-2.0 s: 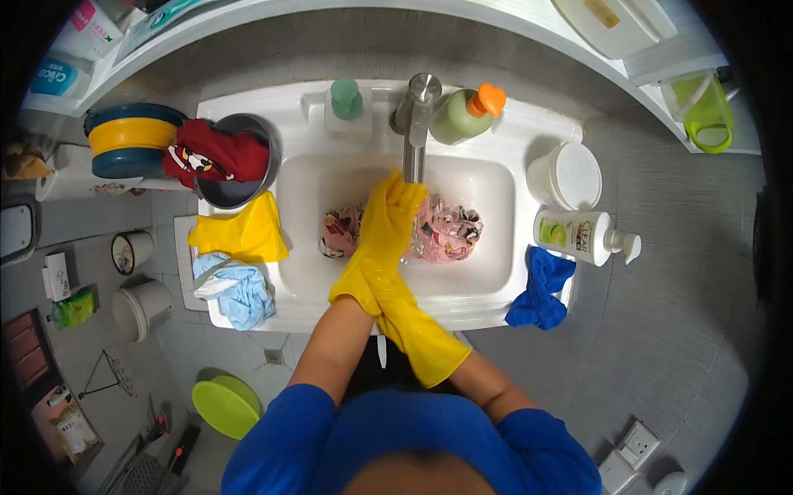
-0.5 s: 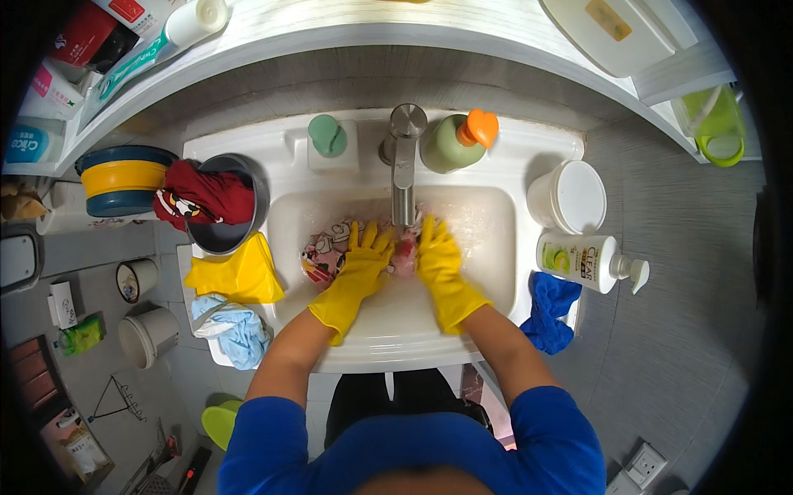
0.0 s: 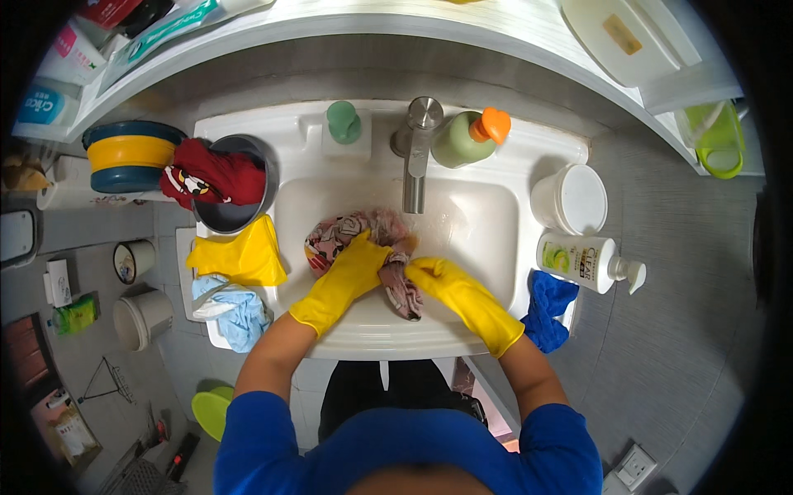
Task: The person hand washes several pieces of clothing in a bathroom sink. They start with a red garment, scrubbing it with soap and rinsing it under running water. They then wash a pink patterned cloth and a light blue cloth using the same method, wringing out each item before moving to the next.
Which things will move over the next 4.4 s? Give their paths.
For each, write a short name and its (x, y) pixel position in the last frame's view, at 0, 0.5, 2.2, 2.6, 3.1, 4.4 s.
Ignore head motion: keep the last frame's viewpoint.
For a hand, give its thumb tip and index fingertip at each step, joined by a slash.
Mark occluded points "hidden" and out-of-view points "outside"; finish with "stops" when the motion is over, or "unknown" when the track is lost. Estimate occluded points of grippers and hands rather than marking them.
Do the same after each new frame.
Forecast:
pink patterned cloth: (372, 245) (358, 259) (387, 255) (392, 254) (412, 243) (376, 247)
left hand: (388, 276)/(390, 251) (391, 292)/(380, 280) (382, 268)/(384, 238) (395, 261)/(426, 282) (349, 207)/(346, 183) (376, 235)/(385, 241)
right hand: (408, 271)/(405, 265) (401, 226)/(415, 223) (433, 244)/(440, 221) (443, 241)/(454, 238) (487, 257)/(502, 248) (425, 254)/(420, 229)

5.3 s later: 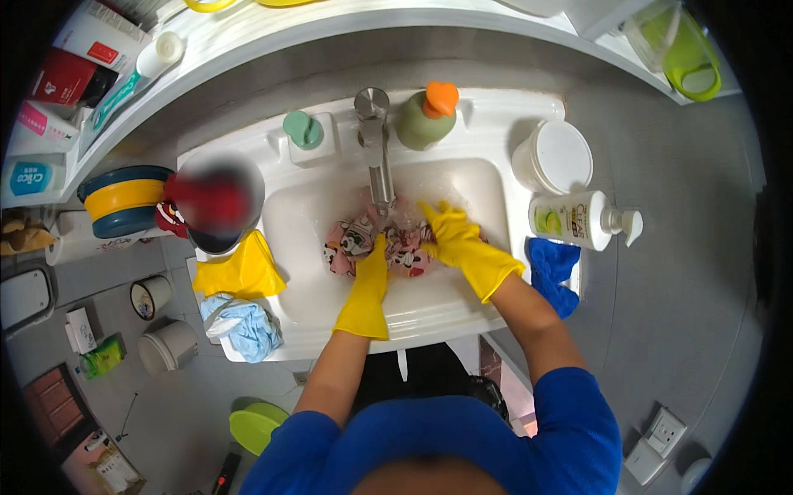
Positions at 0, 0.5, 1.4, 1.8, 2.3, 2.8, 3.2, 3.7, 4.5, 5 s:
pink patterned cloth: (378, 244) (379, 237) (389, 254) (383, 290) (375, 225) (379, 243) (387, 231) (383, 250) (368, 243) (350, 249)
left hand: (389, 244)/(380, 237) (385, 228)/(395, 227) (366, 232)/(384, 224) (387, 368)/(399, 334) (360, 232)/(350, 205) (366, 210)/(380, 208) (372, 223)/(375, 218) (340, 267)/(327, 254) (416, 234)/(421, 232) (390, 239)/(392, 230)
right hand: (426, 236)/(427, 217) (408, 243)/(401, 217) (424, 265)/(415, 241) (400, 237)/(389, 219) (432, 215)/(425, 183) (399, 214)/(395, 195) (347, 252)/(346, 234) (442, 241)/(431, 214) (435, 219)/(423, 202) (397, 247)/(391, 225)

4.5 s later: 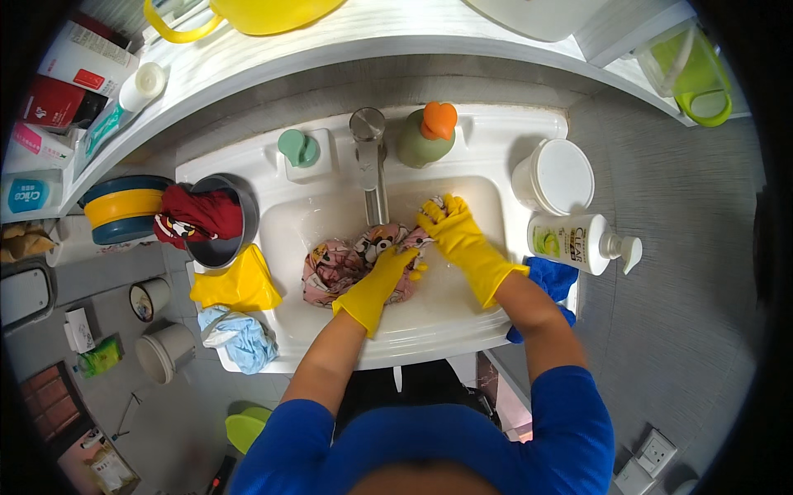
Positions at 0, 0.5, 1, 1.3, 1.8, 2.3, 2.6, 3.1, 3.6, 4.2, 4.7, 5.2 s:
pink patterned cloth: (365, 257) (347, 263) (367, 260) (360, 256) (359, 253) (368, 250) (363, 251) (414, 241) (382, 244) (399, 275) (378, 296) (322, 270)
left hand: (415, 250)/(420, 247) (388, 254)/(391, 244) (423, 256)/(417, 245) (409, 257)/(406, 247) (380, 245)/(396, 239) (385, 273)/(372, 245) (421, 274)/(405, 231) (354, 261)/(342, 235) (350, 264)/(354, 242) (361, 277)/(355, 204) (326, 287)/(328, 258) (230, 410)/(192, 318)
right hand: (434, 235)/(422, 217) (395, 263)/(390, 240) (430, 219)/(431, 215) (429, 244)/(425, 227) (373, 298)/(369, 278) (430, 228)/(427, 212) (417, 259)/(413, 232) (474, 272)/(486, 230) (428, 274)/(422, 251) (492, 300)/(492, 277) (454, 320)/(459, 279) (356, 275)/(362, 212)

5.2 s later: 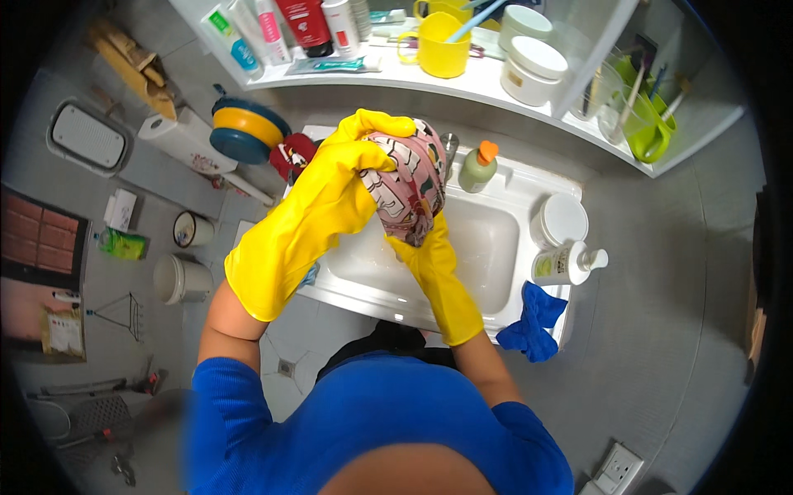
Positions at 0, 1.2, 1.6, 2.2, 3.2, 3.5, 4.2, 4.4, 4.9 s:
pink patterned cloth: (406, 181) (399, 249) (396, 242) (384, 222) (391, 236) (412, 231) (377, 230) (384, 231) (394, 248)
left hand: (374, 159)/(390, 123) (396, 230)/(410, 235) (404, 228)/(383, 228) (366, 230)/(394, 219) (398, 232)/(381, 228) (355, 223)/(376, 224) (354, 174)/(376, 180) (390, 193)/(389, 189) (380, 231)/(377, 213)
right hand: (411, 218)/(425, 193) (423, 217)/(414, 226) (403, 245)/(392, 251) (400, 229)/(377, 219) (382, 258)/(393, 249) (413, 228)/(397, 231) (378, 241)/(373, 257) (372, 262)/(381, 272) (407, 257)/(397, 252)

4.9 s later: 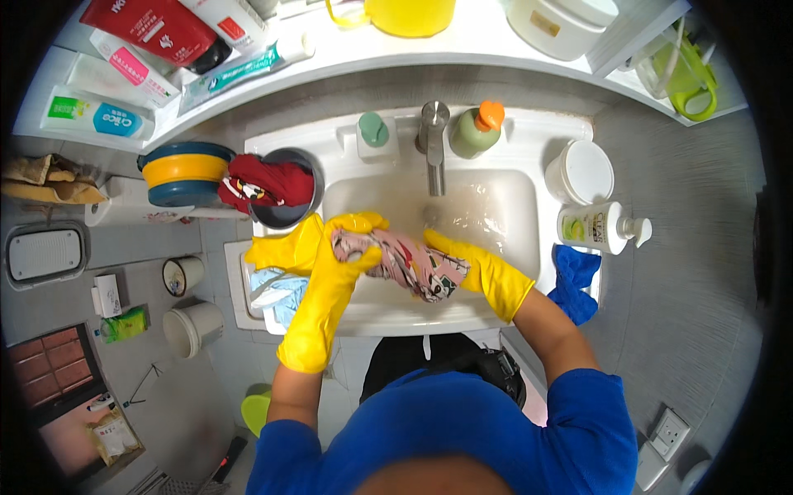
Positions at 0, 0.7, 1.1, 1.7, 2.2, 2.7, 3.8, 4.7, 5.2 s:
pink patterned cloth: (403, 261) (387, 279) (364, 264) (391, 245) (369, 257) (246, 181) (258, 183) stops
light blue underwear: (278, 295) (278, 295) (278, 295) (278, 295) (278, 295) (278, 295) (270, 306) (370, 316) (437, 278)
left hand: (380, 250)/(368, 227) (402, 320)/(368, 285) (332, 260)/(338, 254) (417, 217)/(412, 219) (360, 210)/(369, 217) (222, 154)/(196, 140) (256, 297)/(242, 278) (301, 265)/(344, 240) (385, 270)/(355, 213)
right hand: (420, 262)/(404, 254) (416, 228)/(388, 230) (358, 262)/(353, 236) (354, 321)/(339, 306) (371, 262)/(362, 240) (284, 182)/(303, 154) (297, 207)/(286, 181) (426, 262)/(416, 232) (471, 210)/(453, 201)

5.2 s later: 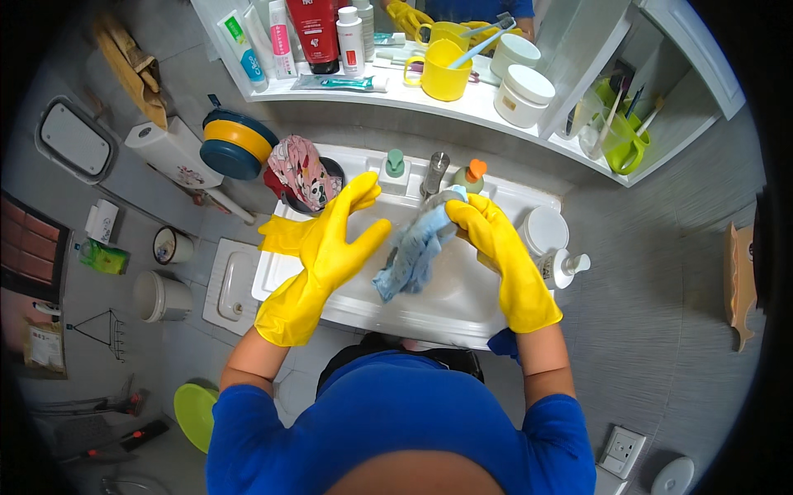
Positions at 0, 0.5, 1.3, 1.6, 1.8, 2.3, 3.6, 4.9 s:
light blue underwear: (418, 245) (462, 252) (519, 255) (494, 262) (474, 249) (422, 272) (401, 304) (409, 272)
left hand: (385, 229)/(379, 186) (439, 257)/(439, 210) (484, 246)/(474, 195) (478, 223)/(492, 186) (405, 213)/(421, 186) (345, 221)/(357, 199) (363, 330)/(388, 317) (407, 267)/(412, 240)
right hand: (450, 206)/(440, 203) (485, 217)/(479, 207) (528, 211)/(526, 210) (516, 222)/(523, 219) (530, 225)/(535, 217) (496, 255)/(495, 246) (461, 342)/(448, 333) (425, 266)/(424, 248)

